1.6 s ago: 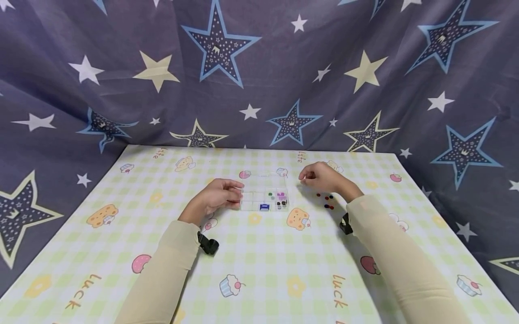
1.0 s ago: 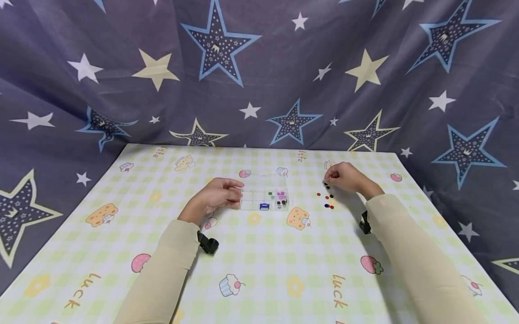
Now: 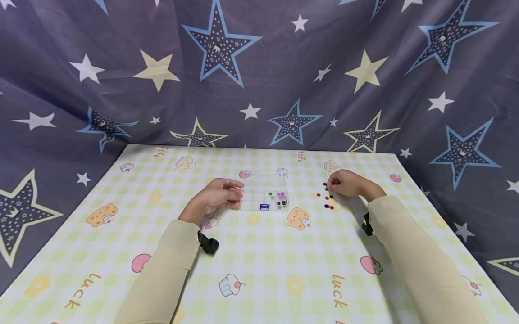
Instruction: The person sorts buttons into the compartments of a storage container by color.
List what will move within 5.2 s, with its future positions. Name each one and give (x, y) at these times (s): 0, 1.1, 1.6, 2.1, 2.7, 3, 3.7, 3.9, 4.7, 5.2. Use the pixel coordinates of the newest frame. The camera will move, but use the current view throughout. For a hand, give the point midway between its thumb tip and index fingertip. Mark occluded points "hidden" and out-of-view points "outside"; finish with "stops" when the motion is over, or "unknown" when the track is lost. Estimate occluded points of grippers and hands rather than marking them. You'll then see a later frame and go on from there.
green button: (327, 189) (320, 187) (307, 184) (292, 184) (277, 186) (272, 188) (272, 194) stops
right hand: (321, 188) (314, 185) (301, 182) (288, 182) (274, 184) (269, 185) (295, 181) (305, 179) (318, 183) (320, 184)

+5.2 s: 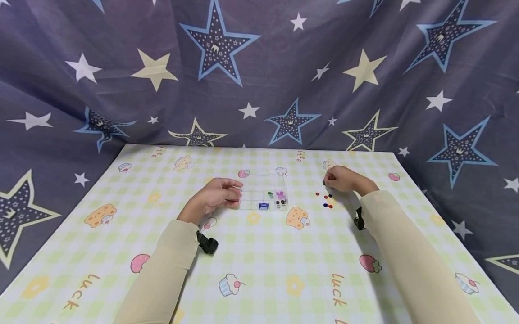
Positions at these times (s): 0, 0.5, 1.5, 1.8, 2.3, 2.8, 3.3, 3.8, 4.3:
dark blue button: (324, 184) (318, 182) (279, 190) (273, 196) (271, 203) stops
dark blue button: (330, 195) (330, 195) (330, 195) (330, 195) (330, 195) (330, 195) (330, 195) (330, 197) (325, 209)
right hand: (318, 183) (313, 181) (275, 190) (269, 194) (281, 190) (304, 188) (323, 190) (322, 195) (324, 195)

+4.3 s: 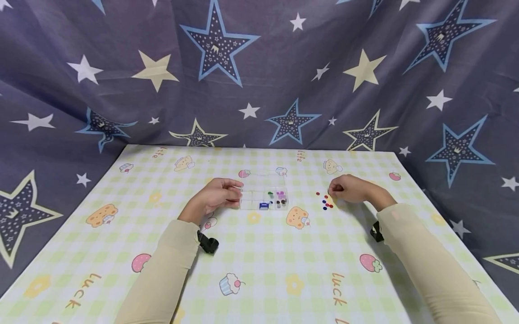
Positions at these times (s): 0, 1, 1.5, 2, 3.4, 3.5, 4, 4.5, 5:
dark blue button: (324, 208) (324, 208) (324, 208) (320, 207) (285, 193) (282, 193) (274, 197) (267, 201) (267, 201)
right hand: (323, 195) (318, 207) (318, 207) (314, 205) (281, 193) (280, 193) (271, 196) (280, 195) (305, 197)

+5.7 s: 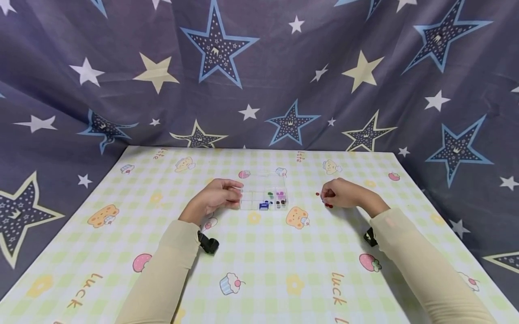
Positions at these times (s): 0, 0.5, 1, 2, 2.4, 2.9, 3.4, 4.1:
dark blue button: (324, 201) (322, 200) (312, 192) (286, 188) (278, 190) (274, 194) (272, 206) (272, 206)
right hand: (316, 200) (316, 198) (306, 193) (282, 189) (273, 191) (268, 193) (279, 190) (308, 190)

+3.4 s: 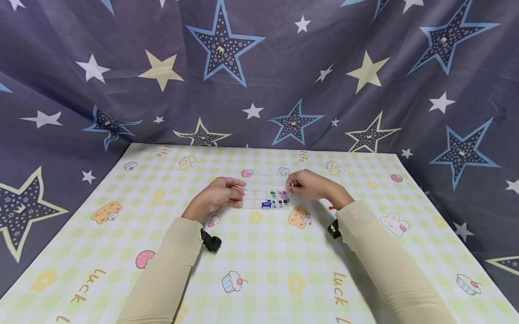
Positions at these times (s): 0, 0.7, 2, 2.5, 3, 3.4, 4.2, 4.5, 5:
red button: hidden (328, 197) (324, 190) (308, 187) (288, 184) (273, 185) (262, 197) stops
right hand: (282, 189) (311, 190) (317, 190) (302, 186) (283, 183) (269, 184) (270, 184) (294, 185) (313, 192)

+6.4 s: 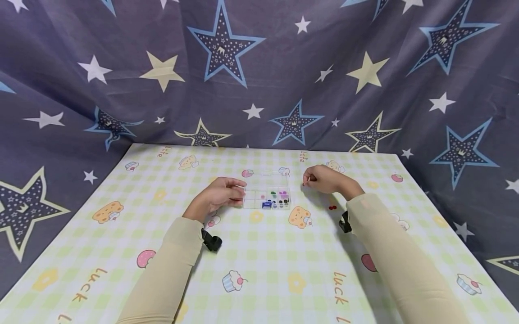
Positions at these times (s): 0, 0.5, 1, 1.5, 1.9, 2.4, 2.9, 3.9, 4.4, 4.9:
red button: (305, 184) (292, 183) (280, 184) (267, 188) (258, 196) stops
red button: (334, 207) (334, 207) (334, 207) (334, 207) (334, 207) (334, 207) (334, 207) (335, 206) (326, 198) (306, 193)
right hand: (298, 185) (285, 182) (274, 183) (261, 188) (263, 187) (290, 190) (317, 199) (329, 206) (321, 198) (301, 191)

